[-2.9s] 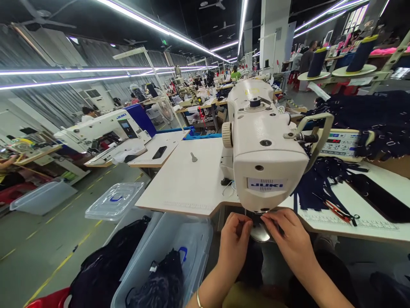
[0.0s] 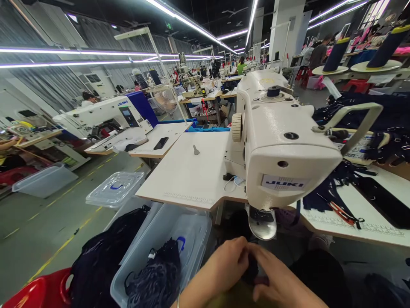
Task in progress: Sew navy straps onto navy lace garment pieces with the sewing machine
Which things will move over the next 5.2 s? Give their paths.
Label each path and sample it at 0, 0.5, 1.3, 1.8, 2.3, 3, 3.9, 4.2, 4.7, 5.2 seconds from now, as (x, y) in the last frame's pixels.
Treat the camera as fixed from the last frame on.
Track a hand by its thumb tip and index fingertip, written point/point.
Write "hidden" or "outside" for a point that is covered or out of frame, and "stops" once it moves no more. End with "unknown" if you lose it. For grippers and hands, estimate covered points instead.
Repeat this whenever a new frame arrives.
navy lace garment piece: (252, 269) (287, 298) (283, 293) (273, 265) (265, 267) (265, 262) (263, 260) (258, 250) (274, 245) (273, 243)
left hand: (240, 254)/(248, 259) (286, 286)/(273, 284) (287, 278)/(280, 274) (244, 256)/(234, 249) (236, 227)/(230, 232) (240, 250)/(247, 258) (233, 245)/(240, 255) (230, 218)/(233, 210) (273, 249)/(273, 226) (274, 241)/(271, 222)
right hand: (251, 282)/(245, 256) (322, 293)/outside (284, 270)/(276, 259) (283, 246)/(282, 249) (279, 245)/(275, 241) (276, 242)/(275, 242) (273, 239)/(271, 235) (267, 228)/(264, 218) (276, 217)/(276, 216) (273, 211)/(274, 212)

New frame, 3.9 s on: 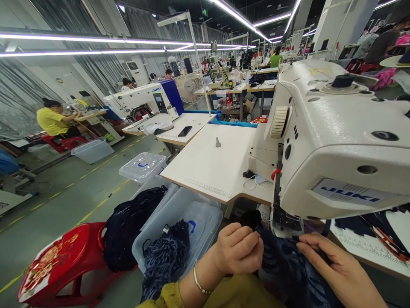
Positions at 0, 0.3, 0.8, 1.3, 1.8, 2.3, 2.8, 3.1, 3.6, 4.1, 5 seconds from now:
navy lace garment piece: (285, 265) (280, 254) (300, 254) (298, 251) (300, 252) (304, 241) (323, 251) (322, 257) (279, 221) (281, 222) (277, 221)
left hand: (254, 241)/(259, 253) (253, 215)/(257, 207) (299, 257)/(301, 234) (301, 250)/(299, 229) (300, 250)/(299, 228) (318, 272)/(295, 226) (299, 244)/(306, 233) (285, 247)/(284, 233) (264, 230)/(278, 221) (282, 239)/(293, 231) (281, 235)/(291, 227)
right hand: (299, 247)/(296, 242) (292, 235)/(288, 223) (305, 225)/(304, 224) (302, 219)/(301, 219) (301, 220)/(300, 219) (306, 224)/(304, 223) (375, 260)/(376, 261) (382, 271)/(383, 283) (299, 221)/(301, 217) (304, 225)/(301, 227) (300, 220)/(302, 234)

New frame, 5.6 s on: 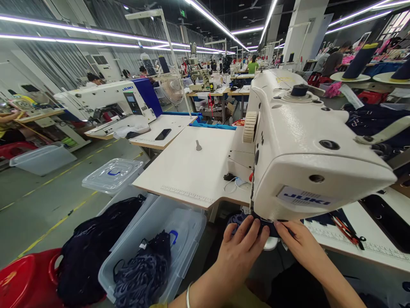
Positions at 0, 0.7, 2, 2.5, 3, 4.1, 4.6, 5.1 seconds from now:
navy lace garment piece: (255, 225) (254, 224) (358, 278) (360, 283) (313, 270) (271, 282) (274, 285) (269, 287)
navy strap: hidden hidden hidden hidden hidden (270, 250) (273, 255) (269, 263)
right hand: (275, 222)/(272, 231) (273, 223)/(272, 234) outside/(397, 264) outside (319, 251)/(314, 253) (278, 261)/(269, 247) (285, 261)/(275, 252) (279, 274)/(270, 265)

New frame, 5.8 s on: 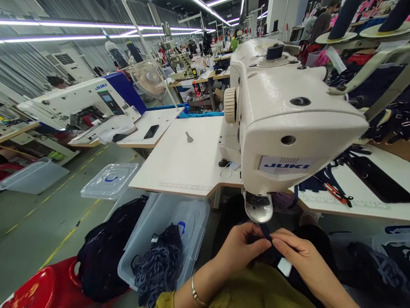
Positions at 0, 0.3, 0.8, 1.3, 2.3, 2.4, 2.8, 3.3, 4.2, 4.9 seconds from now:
navy lace garment piece: (272, 255) (271, 255) (274, 257) (276, 260) (272, 252) (263, 232) (260, 213) (256, 208) (251, 206) (248, 202)
navy strap: (265, 231) (267, 231) (280, 227) (281, 230) (285, 217) (279, 204) (273, 201) hidden hidden hidden
left hand: (271, 242)/(266, 240) (267, 241)/(266, 244) (268, 243)/(273, 237) (269, 241)/(268, 246) (270, 235)/(267, 230) (260, 218)/(262, 215) (265, 230)/(270, 218) (259, 225)/(269, 217) (257, 228)/(270, 220) (266, 221)/(264, 204)
right hand: (272, 240)/(264, 241) (275, 234)/(266, 235) (274, 235)/(270, 232) (274, 239)/(273, 236) (272, 226)/(272, 228) (268, 214)/(268, 214) (263, 200)/(266, 193) (267, 194)/(266, 192) (269, 200)/(273, 208) (266, 187)/(258, 188)

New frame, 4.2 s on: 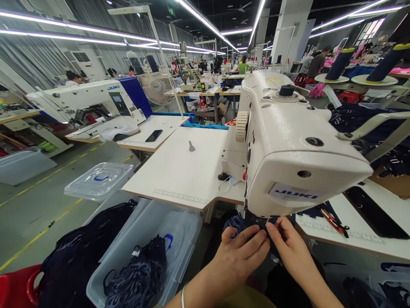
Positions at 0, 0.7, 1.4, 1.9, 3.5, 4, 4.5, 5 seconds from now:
navy lace garment piece: (251, 227) (248, 221) (244, 221) (241, 222) hidden hidden hidden (280, 257)
left hand: (257, 252)/(270, 243) (265, 244)/(265, 225) (265, 244)/(265, 224) (265, 245)/(261, 223) unknown
right hand: (270, 222)/(272, 231) (266, 208)/(257, 207) (266, 204)/(258, 204) (264, 208)/(259, 212) (376, 167)/(360, 144) (306, 233)/(291, 241) (286, 216)/(281, 223) (292, 251)/(290, 259)

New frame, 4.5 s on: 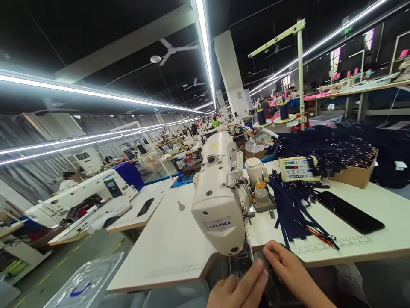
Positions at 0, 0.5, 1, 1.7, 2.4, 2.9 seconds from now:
navy lace garment piece: hidden (264, 298) (261, 307) outside outside outside
orange thread snips: (320, 235) (320, 235) (311, 230) (280, 276) (314, 229) (316, 232)
left hand: (251, 285)/(262, 271) (255, 277)/(259, 276) (255, 273)/(258, 274) (257, 275)/(260, 272) (233, 267)/(237, 262) (233, 263)/(236, 259)
right hand: (263, 248)/(267, 259) (292, 292)/(296, 305) (310, 230)/(312, 232) (280, 283)/(290, 278) (309, 232)/(313, 230) (311, 234)/(314, 230)

